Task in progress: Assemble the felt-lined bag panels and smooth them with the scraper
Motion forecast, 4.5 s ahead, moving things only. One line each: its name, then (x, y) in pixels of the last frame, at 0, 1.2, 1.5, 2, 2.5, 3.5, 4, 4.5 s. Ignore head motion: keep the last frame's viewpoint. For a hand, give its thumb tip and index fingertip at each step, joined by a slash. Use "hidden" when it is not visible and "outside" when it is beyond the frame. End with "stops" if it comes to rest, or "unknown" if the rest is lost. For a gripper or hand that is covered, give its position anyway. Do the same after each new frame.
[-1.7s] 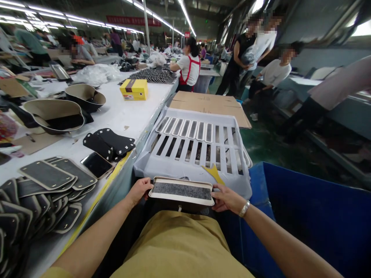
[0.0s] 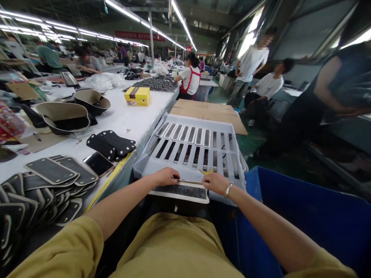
left hand: (175, 181)/(180, 181) (192, 185)/(197, 188) (192, 187)/(197, 190) (191, 188)/(196, 188) (193, 193)/(198, 188) (165, 180)/(171, 178) (175, 183)/(183, 182) (175, 183)/(183, 183)
right hand: (206, 183)/(205, 186) (204, 186)/(204, 190) (205, 191)/(202, 193) (204, 190)/(197, 189) (204, 195)/(199, 189) (193, 184)/(189, 182) (194, 187)/(188, 182) (187, 197)/(185, 181)

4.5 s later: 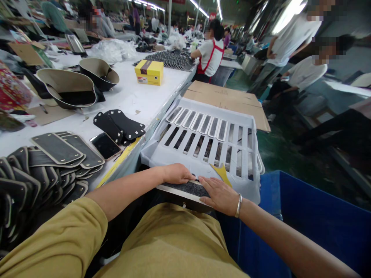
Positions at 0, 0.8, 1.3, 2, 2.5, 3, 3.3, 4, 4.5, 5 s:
left hand: (187, 181)/(196, 181) (173, 174)/(182, 174) (173, 174)/(183, 175) (174, 174)/(183, 175) (166, 171)/(172, 170) (162, 170)/(170, 171) (162, 171)/(170, 172) (162, 173)/(167, 175) (160, 171)/(168, 172) (163, 172)/(168, 174)
right hand: (200, 198)/(198, 180) (198, 177)/(192, 179) (204, 181)/(196, 179) (186, 176)/(179, 175) (180, 173)/(174, 173) (179, 174)/(173, 173) (178, 173)/(172, 174) (168, 172)/(167, 179) (163, 170)/(162, 177) (190, 176)/(182, 172)

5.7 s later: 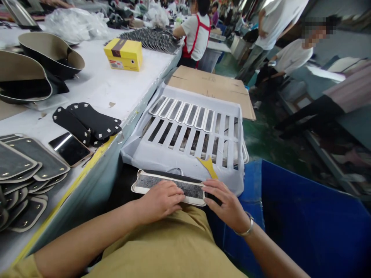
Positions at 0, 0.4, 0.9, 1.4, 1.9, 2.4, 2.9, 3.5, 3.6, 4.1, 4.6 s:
left hand: (181, 206)/(185, 199) (188, 204)/(190, 205) (190, 202)/(187, 206) (192, 202)/(189, 205) (190, 204)/(188, 202) (188, 203)/(187, 204) (179, 201)/(186, 190) (167, 199)/(166, 202) (167, 198)/(165, 203) (166, 197)/(164, 200) (150, 196)/(149, 197)
right hand: (207, 197)/(202, 189) (204, 208)/(199, 207) (204, 205)/(200, 207) (203, 206)/(201, 211) (203, 204)/(207, 186) (203, 213)/(196, 206) (199, 218)/(191, 207) (195, 218)/(189, 207) (194, 216)/(187, 206) (183, 212)/(177, 202) (176, 211)/(170, 201)

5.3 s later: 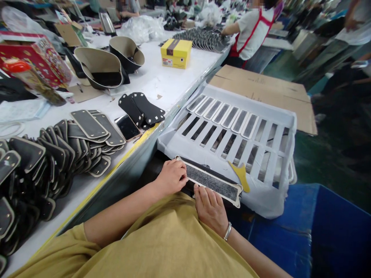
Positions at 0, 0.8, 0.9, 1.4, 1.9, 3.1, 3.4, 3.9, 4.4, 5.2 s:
left hand: (188, 179)/(185, 181) (174, 172)/(174, 174) (173, 172)/(173, 174) (168, 171)/(172, 161) (174, 176)/(175, 161) (186, 181)/(195, 163) (196, 190)/(204, 169) (223, 209)/(225, 177) (226, 205)/(232, 179) (235, 214)/(251, 200)
right hand: (199, 198)/(195, 187) (186, 190)/(181, 180) (184, 189)/(180, 179) (178, 186)/(174, 174) (189, 192)/(184, 180) (206, 191)/(213, 173) (203, 195)/(212, 176) (273, 191)/(271, 187) (240, 180)/(247, 177) (244, 175)/(245, 177)

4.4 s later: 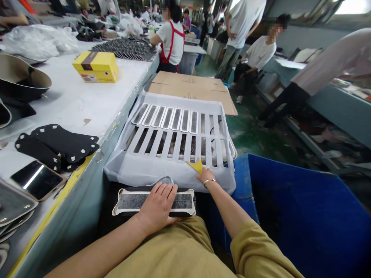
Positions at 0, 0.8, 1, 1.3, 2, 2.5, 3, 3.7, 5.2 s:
yellow plastic scraper: (198, 166) (198, 168) (196, 167) (206, 181) (205, 199) (204, 201) (203, 201) (202, 200) (203, 207)
left hand: (181, 218)/(179, 187) (190, 222)/(199, 201) (191, 222)/(198, 201) (188, 224)/(195, 201) (186, 218)/(190, 195) (187, 218)/(190, 180) (189, 219)/(188, 193) (191, 219)/(189, 180) (188, 222)/(187, 190)
right hand: (197, 176)/(202, 170) (199, 169)/(201, 170) (197, 170)/(198, 170) (207, 182)/(206, 178) (196, 183)/(199, 192) (195, 183)/(198, 191) (195, 185)/(198, 191) (194, 184)/(197, 190) (193, 192)/(197, 199)

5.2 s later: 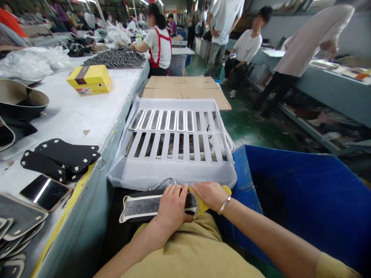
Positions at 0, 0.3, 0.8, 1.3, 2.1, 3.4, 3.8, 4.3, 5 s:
yellow plastic scraper: (205, 199) (207, 201) (222, 215) (223, 224) (211, 207) (211, 210) (212, 211) (210, 213) (209, 213)
left hand: (191, 215)/(187, 185) (192, 214)/(186, 187) (200, 215)/(192, 185) (197, 210)/(194, 186) (196, 209)/(199, 182) (186, 203)/(203, 192) (187, 212)/(200, 191) (196, 235)/(196, 187) (196, 227)/(193, 185)
right hand: (193, 186)/(198, 192) (194, 190)/(202, 199) (217, 201)/(212, 203) (216, 222)/(215, 219) (207, 209)/(209, 206) (202, 211)/(202, 210) stops

